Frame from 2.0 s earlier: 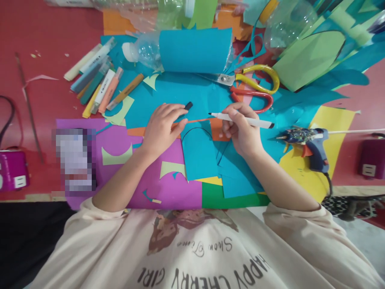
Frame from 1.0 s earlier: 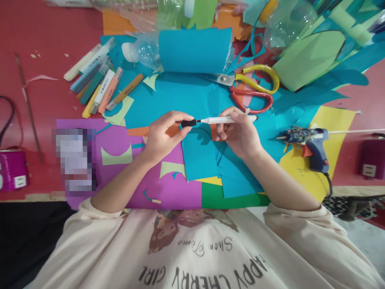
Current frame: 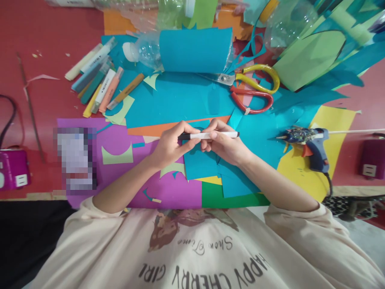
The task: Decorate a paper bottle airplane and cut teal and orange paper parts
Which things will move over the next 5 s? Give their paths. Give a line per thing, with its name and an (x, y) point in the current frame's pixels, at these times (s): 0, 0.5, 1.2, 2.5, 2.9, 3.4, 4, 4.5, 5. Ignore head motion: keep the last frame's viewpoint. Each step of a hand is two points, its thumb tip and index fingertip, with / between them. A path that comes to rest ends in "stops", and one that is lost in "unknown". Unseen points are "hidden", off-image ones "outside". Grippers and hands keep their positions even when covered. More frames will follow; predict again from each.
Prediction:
white marker pen: (212, 136) (173, 98) (151, 101) stops
black marker cap: (185, 136) (143, 105) (132, 108) stops
folded teal paper with a drawn arc: (200, 156) (200, 156) (198, 154) (191, 137) (190, 138) (188, 135) stops
scissors with red and yellow handles: (235, 82) (235, 82) (235, 82) (232, 80) (247, 79) (239, 112) (227, 163) (223, 159) (224, 160)
left hand: (204, 141)/(196, 139) (161, 99)/(160, 105) (173, 113)/(177, 112) (191, 140)/(187, 139) (195, 140)/(191, 136) (191, 136)/(189, 138) (189, 136)/(190, 136) stops
right hand: (210, 132)/(209, 137) (207, 130)/(205, 122) (206, 133)/(208, 130) (242, 99)/(234, 73) (258, 89)/(249, 67) unknown

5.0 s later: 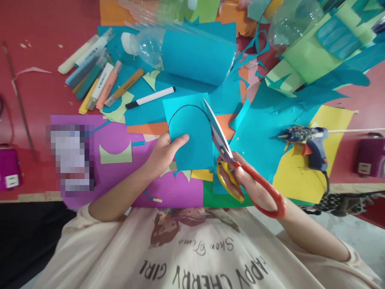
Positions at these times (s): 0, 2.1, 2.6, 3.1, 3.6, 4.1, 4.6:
folded teal paper with a drawn arc: (190, 133) (185, 132) (194, 125) (191, 113) (192, 116) (190, 117) (187, 116)
scissors with red and yellow handles: (229, 159) hidden (237, 153) (230, 152) (235, 151) (236, 150) (238, 152)
left hand: (191, 135)/(193, 134) (182, 132)/(180, 125) (181, 123)/(187, 126) (182, 130)/(182, 131) (183, 134)/(179, 135) (177, 133)/(176, 124) (174, 131)/(174, 125)

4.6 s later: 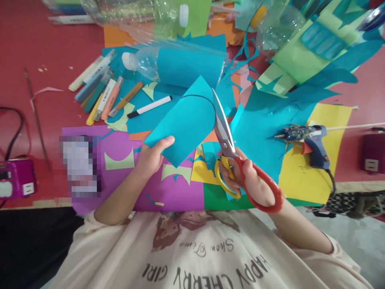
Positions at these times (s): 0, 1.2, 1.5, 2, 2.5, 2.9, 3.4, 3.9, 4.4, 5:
folded teal paper with a drawn arc: (184, 122) (168, 123) (164, 123) (167, 126) (168, 128) (167, 128) (166, 125) (165, 124) (162, 122) (163, 129)
scissors with red and yellow handles: (231, 153) (218, 156) (214, 160) (217, 158) (219, 155) (221, 157) (223, 157) (224, 158) (224, 160) (221, 165)
left hand: (172, 136)/(172, 131) (155, 176)/(181, 133) (156, 138)/(178, 126) (182, 134)/(190, 152) (186, 137)/(193, 159) (180, 135)/(191, 155) (175, 134)/(182, 153) (173, 133)/(177, 146) (169, 134)/(170, 146) (181, 138)/(174, 157)
right hand: (245, 158)/(217, 157) (230, 160)/(209, 166) (220, 169)/(206, 173) (231, 161)/(208, 166) (232, 159)/(207, 162) (239, 161)/(209, 163) (238, 161)/(212, 164) (236, 165)/(214, 165) (232, 169)/(214, 166) (229, 175)/(214, 176)

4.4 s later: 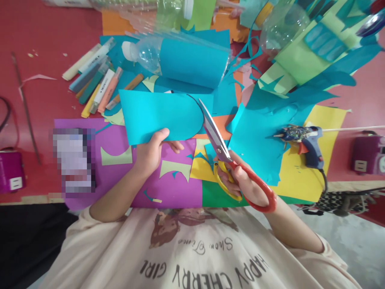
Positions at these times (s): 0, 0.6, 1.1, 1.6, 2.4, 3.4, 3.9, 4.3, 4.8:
folded teal paper with a drawn arc: (162, 116) (163, 124) (160, 125) (164, 126) (162, 122) (160, 113) (156, 110) (160, 112) (159, 112)
left hand: (170, 129)/(170, 142) (182, 134)/(174, 153) (186, 139)/(178, 153) (189, 146)/(180, 156) (184, 142)/(173, 155) (177, 138)/(166, 143) (177, 132)/(172, 144) (178, 139)/(172, 144) (179, 138)/(172, 148)
right hand: (233, 166)/(214, 164) (229, 173)/(213, 173) (235, 171)/(217, 179) (236, 170)/(211, 174) (236, 173)/(214, 172) (239, 177)/(219, 175) (238, 179)/(219, 177) (249, 179)/(210, 172) (242, 179)/(208, 170)

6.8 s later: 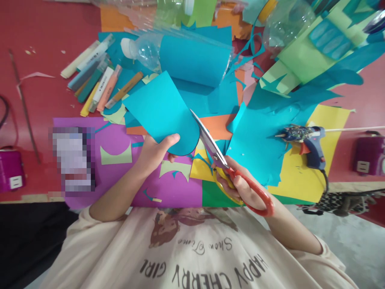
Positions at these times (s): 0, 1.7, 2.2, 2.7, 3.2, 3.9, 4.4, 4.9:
folded teal paper with a drawn arc: (162, 113) (149, 105) (151, 107) (133, 100) (121, 101) (152, 107) (192, 135) (195, 137)
scissors with red and yellow handles: (221, 162) hidden (240, 104) (235, 98) (256, 75) (216, 103) stops
left hand: (179, 137)/(170, 146) (165, 124)/(159, 127) (164, 119)/(157, 130) (150, 112)/(146, 124) (140, 108)/(139, 128) (169, 120)/(162, 125) (200, 150)/(189, 154) (204, 151)/(179, 165)

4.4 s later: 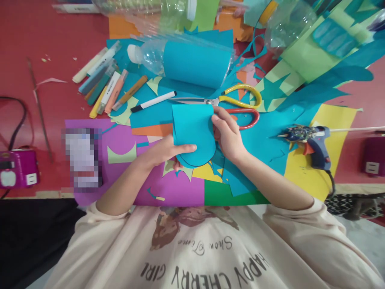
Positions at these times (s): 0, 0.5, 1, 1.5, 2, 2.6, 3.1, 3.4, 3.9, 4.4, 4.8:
folded teal paper with a drawn arc: (194, 135) (197, 137) (199, 139) (205, 132) (202, 118) (193, 118) stops
left hand: (202, 149)/(191, 153) (206, 150)/(181, 163) (205, 153)/(188, 160) (181, 127)/(174, 119) (185, 128)/(189, 123) (184, 133)/(192, 120) (184, 133)/(192, 121) (185, 133)/(192, 122) (184, 134)/(193, 122) (182, 131)/(192, 120) (183, 131)/(191, 120)
right hand: (212, 114)/(200, 112) (216, 115)/(209, 107) (212, 118)/(205, 117) (215, 114)/(209, 117) (210, 117)/(207, 121) (237, 129)/(232, 126) (238, 129)/(235, 132) (238, 128)/(233, 132) (239, 132)/(234, 136) (236, 129)/(234, 131) (233, 110)/(214, 94)

